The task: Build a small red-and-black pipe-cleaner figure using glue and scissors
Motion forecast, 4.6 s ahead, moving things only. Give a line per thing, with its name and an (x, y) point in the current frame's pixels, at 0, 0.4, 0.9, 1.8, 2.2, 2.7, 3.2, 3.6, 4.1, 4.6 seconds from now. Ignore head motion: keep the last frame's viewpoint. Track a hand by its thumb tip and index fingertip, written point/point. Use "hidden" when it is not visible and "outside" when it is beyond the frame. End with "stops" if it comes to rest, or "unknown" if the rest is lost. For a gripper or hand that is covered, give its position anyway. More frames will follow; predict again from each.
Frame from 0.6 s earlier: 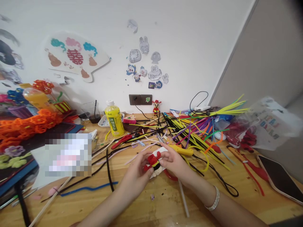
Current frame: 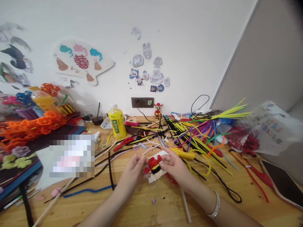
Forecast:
red-and-black pipe-cleaner figure: (155, 167) (155, 165) (147, 158) (138, 153) (136, 153) (136, 152) (141, 156) (130, 149) (141, 155) (146, 158)
long black pipe cleaner: hidden hidden hidden (166, 140) (161, 145) (166, 128) (172, 170) (110, 186) (149, 180) (152, 184)
left hand: (149, 155)/(145, 162) (160, 169)/(158, 161) (150, 156)/(148, 152) (142, 151)/(140, 150) (140, 149)/(138, 149) (140, 148)/(139, 147) (139, 156)/(144, 146) (129, 146)/(134, 139) (139, 154)/(144, 145) (147, 158)/(149, 150)
right hand: (159, 164)/(160, 147) (160, 163)/(160, 147) (182, 140)/(182, 147) (156, 145)/(154, 146) (156, 129)/(154, 132) (160, 101)/(158, 100) (142, 147)/(148, 143) (163, 147)/(163, 145) (168, 149)/(163, 148) (152, 153)/(149, 156)

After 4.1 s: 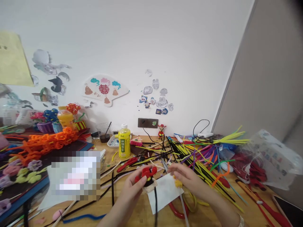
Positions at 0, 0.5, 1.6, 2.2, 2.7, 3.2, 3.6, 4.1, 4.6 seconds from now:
red-and-black pipe-cleaner figure: (149, 177) (152, 181) (154, 177) (154, 177) (152, 176) (153, 174) (155, 177) (155, 178) (150, 174)
long black pipe cleaner: (156, 205) (158, 211) (182, 223) outside outside (180, 219) (181, 215) (178, 216) (165, 181)
left hand: (147, 175)/(151, 167) (154, 180)/(155, 172) (155, 189)/(155, 170) (157, 182)/(154, 169) (153, 178)/(151, 166) (150, 177)/(150, 164) (151, 180)/(153, 168) (154, 181)/(154, 170) (150, 176)/(149, 167)
right hand: (174, 173)/(168, 171) (159, 175)/(155, 179) (161, 181)/(161, 183) (160, 183)/(159, 187) (161, 183)/(159, 184) (163, 180)/(162, 179) (162, 181)/(160, 179) (163, 180)/(165, 187) (163, 180)/(163, 183)

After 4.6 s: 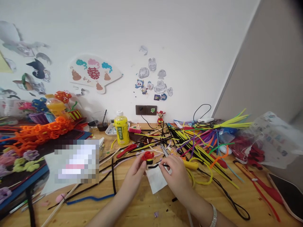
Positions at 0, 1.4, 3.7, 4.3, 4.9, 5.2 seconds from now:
long black pipe cleaner: (163, 165) (162, 149) (172, 177) (138, 132) (156, 140) (166, 145)
red-handled scissors: (166, 153) hidden (175, 149) (168, 157) (160, 166) (159, 166)
yellow hot glue gun: (189, 164) (180, 162) (193, 153) stops
small white paper sheet: (158, 178) (158, 178) (165, 158) (165, 176) stops
left hand: (148, 161)/(148, 153) (143, 158)/(143, 163) (153, 166)/(153, 175) (140, 154)/(140, 161) (141, 155)/(140, 161) (143, 156)/(142, 164)
right hand: (162, 164)/(161, 168) (186, 166)/(184, 159) (172, 151)/(173, 147) unknown

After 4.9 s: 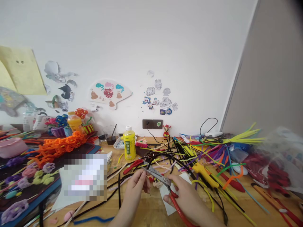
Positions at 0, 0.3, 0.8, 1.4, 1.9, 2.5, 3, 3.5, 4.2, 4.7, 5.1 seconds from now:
red-and-black pipe-cleaner figure: (155, 181) (155, 181) (155, 181) (155, 181) (155, 181) (158, 179) (153, 175) (155, 172) (149, 174) stops
long black pipe cleaner: (163, 156) (173, 161) (173, 170) hidden hidden hidden hidden hidden hidden hidden hidden
short black pipe-cleaner piece: hidden hidden hidden (151, 174) (147, 174) (147, 175) (147, 175) (143, 172) (140, 173) stops
red-handled scissors: (168, 184) (167, 184) (167, 185) (171, 181) (176, 171) (173, 176) stops
yellow hot glue gun: (202, 172) (202, 172) (202, 172) (202, 172) (202, 172) (198, 166) (201, 158) (218, 151) (181, 175) (175, 187) (175, 187)
left hand: (148, 171)/(148, 178) (151, 172)/(149, 182) (154, 176)/(154, 182) (154, 176)/(154, 183) (155, 179)/(152, 181) (158, 186)/(157, 178) (154, 180)/(151, 178) (158, 175)/(149, 172) (152, 171)/(143, 177) stops
right hand: (168, 198)/(165, 180) (167, 198)/(164, 181) (166, 199)/(164, 181) (167, 190)/(167, 181) (182, 177)/(179, 170) (201, 173)/(203, 162) (206, 166)/(205, 153) (212, 155)/(215, 149) (177, 177)/(177, 178) (171, 192)/(179, 196) (171, 191)/(179, 196)

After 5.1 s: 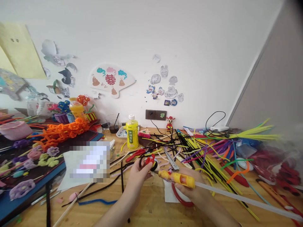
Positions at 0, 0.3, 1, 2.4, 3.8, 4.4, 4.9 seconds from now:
yellow hot glue gun: (179, 178) (179, 178) (179, 176) (183, 173) (180, 177) (181, 177) (183, 175)
left hand: (153, 162)/(145, 165) (152, 161)/(144, 166) (153, 161)/(145, 165) (152, 163)/(148, 159) (152, 163)/(146, 164) (152, 162)/(147, 163) (151, 163)/(147, 161)
right hand: (174, 182)/(182, 186) (174, 181)/(182, 187) (175, 180)/(185, 187) (178, 175)/(183, 181) (175, 180)/(186, 187) (176, 180)/(187, 187) (177, 178)/(189, 186)

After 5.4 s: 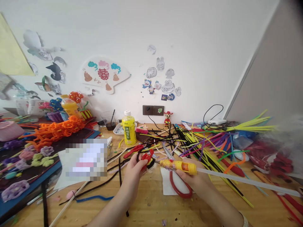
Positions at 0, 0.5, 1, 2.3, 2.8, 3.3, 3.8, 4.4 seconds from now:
red-and-black pipe-cleaner figure: (148, 159) (148, 159) (147, 157) (167, 194) (159, 170) (160, 170) (162, 170) (163, 170)
short black pipe-cleaner piece: (138, 155) (138, 154) (137, 153) (164, 181) (166, 179) (165, 180) (167, 178) (168, 174)
yellow hot glue gun: (181, 166) (181, 164) (181, 160) (196, 169) (196, 169) (196, 169) hidden hidden
left hand: (148, 159)/(143, 159) (148, 160)/(144, 157) (147, 159)/(140, 160) (168, 196)/(169, 189) (160, 166)/(160, 161) (159, 178)/(162, 161) (161, 183)/(165, 161) (165, 182)/(164, 161)
right hand: (176, 168)/(179, 171) (177, 165)/(175, 166) (178, 162)/(183, 166) (166, 180)/(169, 185) (172, 175)/(171, 181) (170, 176)/(171, 182) (170, 173)/(172, 177) (173, 172)/(173, 175)

